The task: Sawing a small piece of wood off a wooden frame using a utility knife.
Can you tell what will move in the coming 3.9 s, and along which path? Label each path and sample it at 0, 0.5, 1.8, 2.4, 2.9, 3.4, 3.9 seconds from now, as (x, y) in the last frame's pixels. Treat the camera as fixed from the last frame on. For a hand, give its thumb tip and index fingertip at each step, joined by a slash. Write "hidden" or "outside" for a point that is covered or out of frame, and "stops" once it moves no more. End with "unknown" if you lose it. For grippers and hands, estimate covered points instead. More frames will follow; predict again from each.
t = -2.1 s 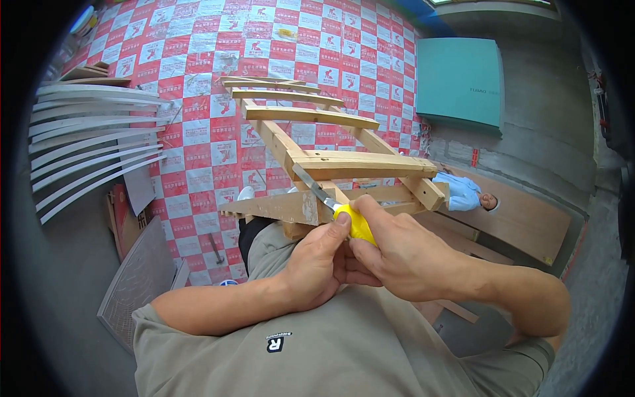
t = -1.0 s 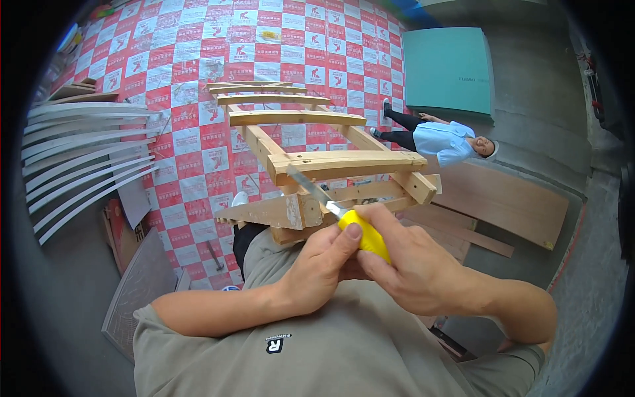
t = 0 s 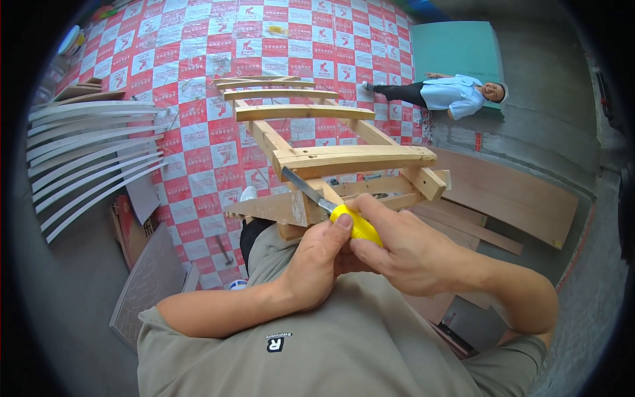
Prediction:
yellow utility knife: (349, 220) (377, 229) (353, 243) (362, 254) (352, 243) (416, 217) (402, 227)
left hand: (343, 211)/(375, 230) (369, 218)/(392, 242) (333, 206)/(359, 207) (340, 216)/(364, 219) (331, 210)/(357, 215) (299, 232)/(314, 216) (305, 193)/(307, 171)
right hand: (358, 242)/(361, 220) (381, 248)/(383, 230) (346, 234)/(333, 235) (356, 244)/(338, 243) (345, 236)/(328, 237) (418, 213)/(396, 204) (404, 226)/(396, 217)

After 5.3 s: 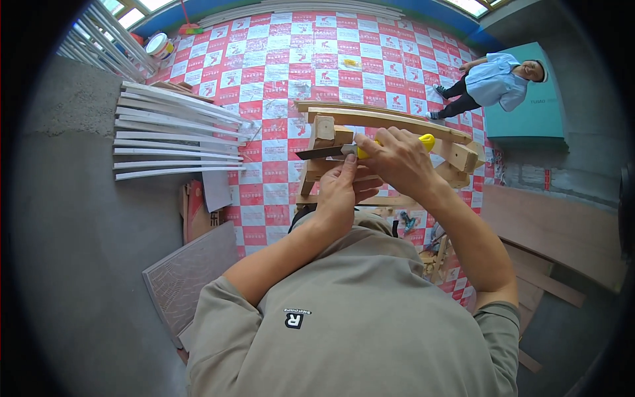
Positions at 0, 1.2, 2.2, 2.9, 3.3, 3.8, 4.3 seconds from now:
yellow utility knife: (364, 149) (385, 170) (356, 176) (360, 180) (357, 188) (349, 176) (339, 184)
left hand: (352, 157)/(371, 162) (366, 155)/(386, 156) (372, 195)/(371, 191) (376, 196)/(378, 198) (378, 206)/(375, 203) (370, 193)/(370, 200) (354, 205)/(356, 208)
right hand: (366, 158)/(363, 138) (378, 146)/(374, 150) (350, 146)/(340, 156) (348, 149)/(341, 160) (345, 152)/(341, 165) (335, 147)/(331, 159) (326, 155)/(320, 167)

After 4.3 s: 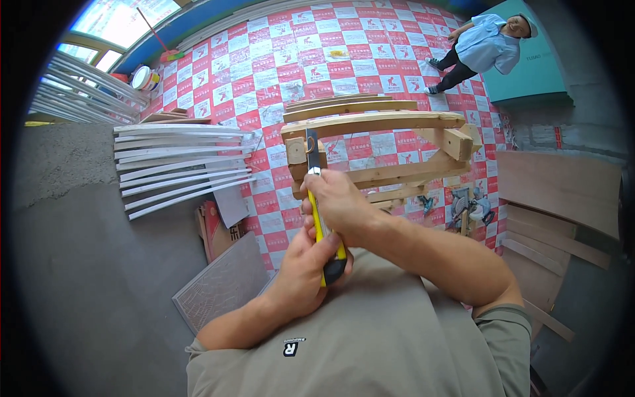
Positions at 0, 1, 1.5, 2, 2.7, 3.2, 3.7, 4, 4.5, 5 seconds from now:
yellow utility knife: (319, 206) (318, 221) (309, 215) (303, 215) (283, 205) (308, 212) (305, 213) (300, 210) (309, 208) (304, 205)
left hand: (333, 229)/(339, 228) (318, 229)/(324, 226) (313, 220)/(314, 220) (305, 220)/(309, 223) (289, 217)/(293, 218) (308, 210)/(314, 219) (304, 215)/(310, 218) (301, 212)/(309, 221) (310, 208)/(316, 215) (303, 208)/(310, 213)
right hand: (303, 177)/(301, 190) (326, 191)/(313, 200) (317, 182)/(305, 190) (317, 181)/(301, 190) (298, 171)/(283, 182) (322, 178)/(309, 186) (316, 173)/(302, 181) (309, 174)/(296, 182) (325, 174)/(310, 180) (314, 170)/(300, 179)

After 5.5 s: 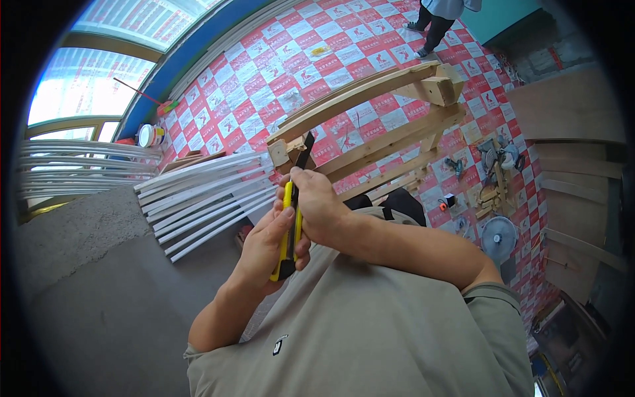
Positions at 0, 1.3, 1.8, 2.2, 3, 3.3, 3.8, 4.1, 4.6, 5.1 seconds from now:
yellow utility knife: (292, 203) (350, 135) (346, 135) (347, 125) (343, 136) (344, 136) (314, 92) (338, 134) (339, 122) (337, 135)
left hand: (286, 209)/(297, 212) (330, 148)/(343, 136) (329, 151)/(336, 137) (328, 142)/(339, 124) (329, 151)/(339, 139) (331, 150)/(340, 139) (293, 116)/(308, 94) (325, 150)/(335, 136) (320, 137)/(328, 121) (322, 151)/(334, 136)
right hand: (289, 166)/(279, 181) (350, 147)/(341, 139) (346, 147)/(336, 141) (346, 131)/(326, 125) (349, 148)/(333, 141) (346, 147)/(332, 141) (331, 107)/(301, 98) (343, 145)/(329, 140) (340, 131)/(319, 124) (341, 145)/(326, 139)

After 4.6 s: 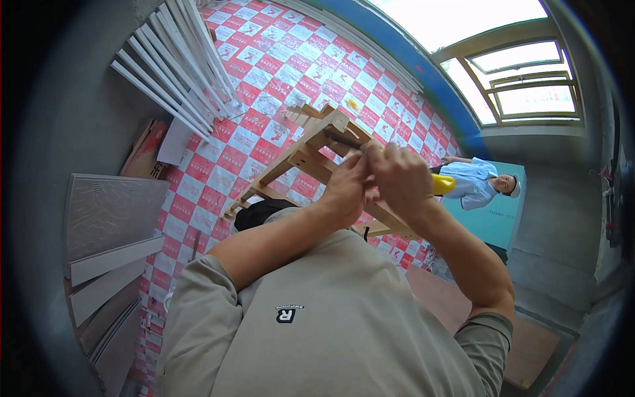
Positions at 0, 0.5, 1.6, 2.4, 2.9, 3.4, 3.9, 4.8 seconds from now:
yellow utility knife: (388, 161) (370, 163) (369, 170) (366, 171) (412, 163) (467, 252) (397, 290) (339, 303)
left hand: (367, 152)/(380, 152) (351, 158)/(366, 161) (353, 163)/(366, 166) (351, 165)/(363, 168) (394, 168)/(400, 176) (365, 209)/(364, 187) (358, 187)/(344, 172) (333, 140)/(332, 122)
right hand: (380, 165)/(382, 148) (361, 170)/(361, 156) (362, 174)/(358, 160) (360, 176)/(356, 162) (407, 166)/(416, 156) (471, 252)/(460, 248) (399, 286)/(400, 285) (348, 292)/(348, 291)

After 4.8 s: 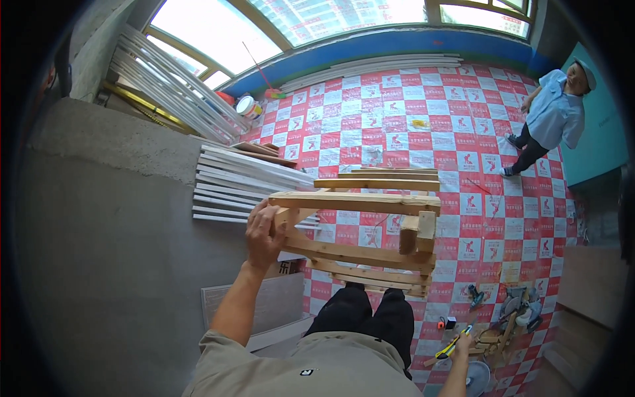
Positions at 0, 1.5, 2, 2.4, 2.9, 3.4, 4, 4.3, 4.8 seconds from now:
yellow utility knife: (451, 345) (408, 353) (389, 372) (391, 358) (352, 373) (371, 361) (384, 357) (374, 369) (372, 371)
left hand: (284, 222)/(278, 209) (261, 194)/(250, 176) (274, 191)/(261, 170) unknown
right hand: (462, 331)/(462, 330) (412, 348)/(413, 348) (393, 367)/(394, 367) (392, 355)/(393, 355) (356, 369)/(356, 369) (374, 358)/(374, 358) (384, 355)/(385, 355) (373, 366)/(373, 366) (375, 370)/(372, 370)

